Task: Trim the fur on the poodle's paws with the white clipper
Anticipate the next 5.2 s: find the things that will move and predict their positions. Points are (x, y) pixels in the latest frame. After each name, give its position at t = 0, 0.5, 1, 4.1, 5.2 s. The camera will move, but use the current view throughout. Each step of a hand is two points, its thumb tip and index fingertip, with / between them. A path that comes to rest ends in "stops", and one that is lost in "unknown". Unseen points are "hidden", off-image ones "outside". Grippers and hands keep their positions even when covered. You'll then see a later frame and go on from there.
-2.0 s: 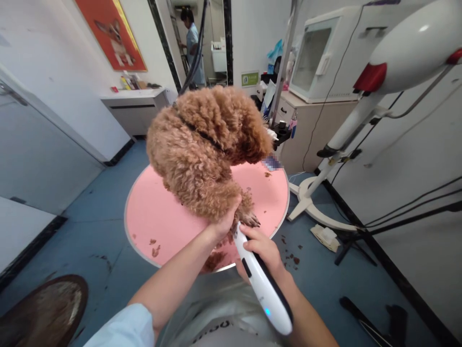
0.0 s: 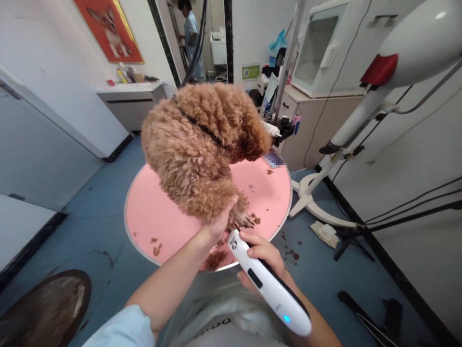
white electric clipper: (266, 280) (266, 293) (300, 253) (264, 240) (262, 290)
left hand: (236, 193)/(238, 199) (239, 197)/(244, 214) (237, 200)/(243, 214) (231, 209)/(237, 226) (230, 206)/(234, 221)
right hand: (242, 272)/(249, 256) (246, 268)/(259, 264) (287, 255)/(283, 236) (269, 235)/(254, 235) (240, 272)/(257, 263)

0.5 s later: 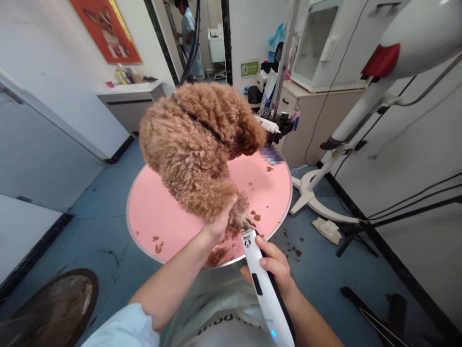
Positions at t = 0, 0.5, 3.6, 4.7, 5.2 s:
white electric clipper: (264, 287) (298, 247) (262, 235) (260, 284) (255, 278)
left hand: (237, 194)/(243, 210) (235, 196)/(241, 210) (228, 206)/(235, 222) (228, 203)/(232, 218) unknown
right hand: (245, 263)/(257, 259) (285, 250)/(282, 231) (267, 230)/(253, 231) (238, 267)/(254, 258) (236, 262)/(243, 258)

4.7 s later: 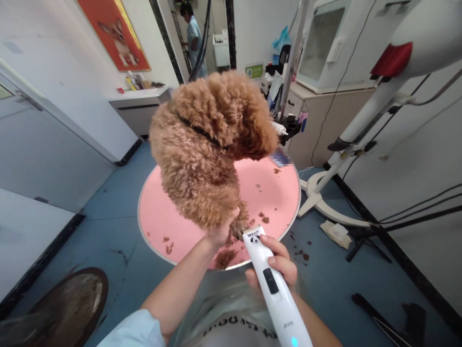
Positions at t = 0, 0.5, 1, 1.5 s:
white electric clipper: (274, 287) (269, 282) (272, 275) (286, 274)
right hand: (251, 269)/(268, 261) (249, 264)/(257, 261) (250, 260)/(259, 252) (256, 261)/(268, 246)

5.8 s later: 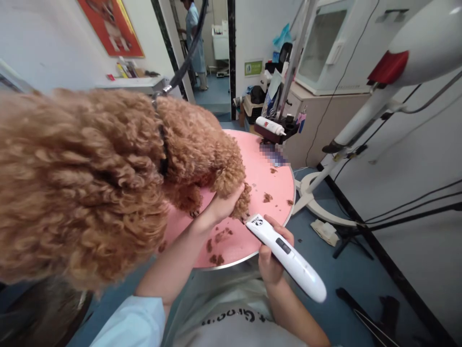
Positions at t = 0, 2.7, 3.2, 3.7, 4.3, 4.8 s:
white electric clipper: (286, 255) (279, 234) (277, 235) (269, 234) (259, 234) (251, 225)
brown poodle: (134, 169) hidden hidden (137, 166) (150, 155) (150, 157)
right hand: (264, 252)/(276, 233) (278, 233)/(266, 229) (276, 233)/(267, 229) unknown

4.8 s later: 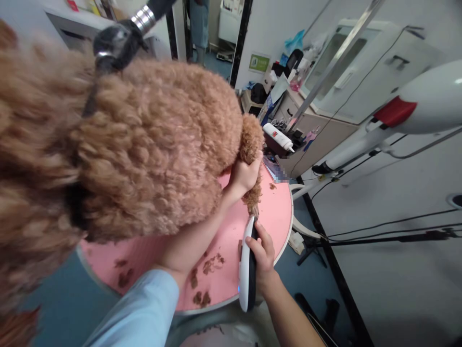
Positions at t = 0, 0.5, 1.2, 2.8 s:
white electric clipper: (248, 262) (257, 275) (258, 267) (292, 270)
brown poodle: (119, 154) (121, 158) (118, 156) (101, 157)
left hand: (261, 152)/(260, 148) (261, 151)/(259, 148) (259, 152)/(258, 151) (259, 209)/(252, 209)
right hand: (249, 249)/(246, 243) (244, 249)/(257, 245) (240, 244)/(259, 238) (285, 263)/(276, 250)

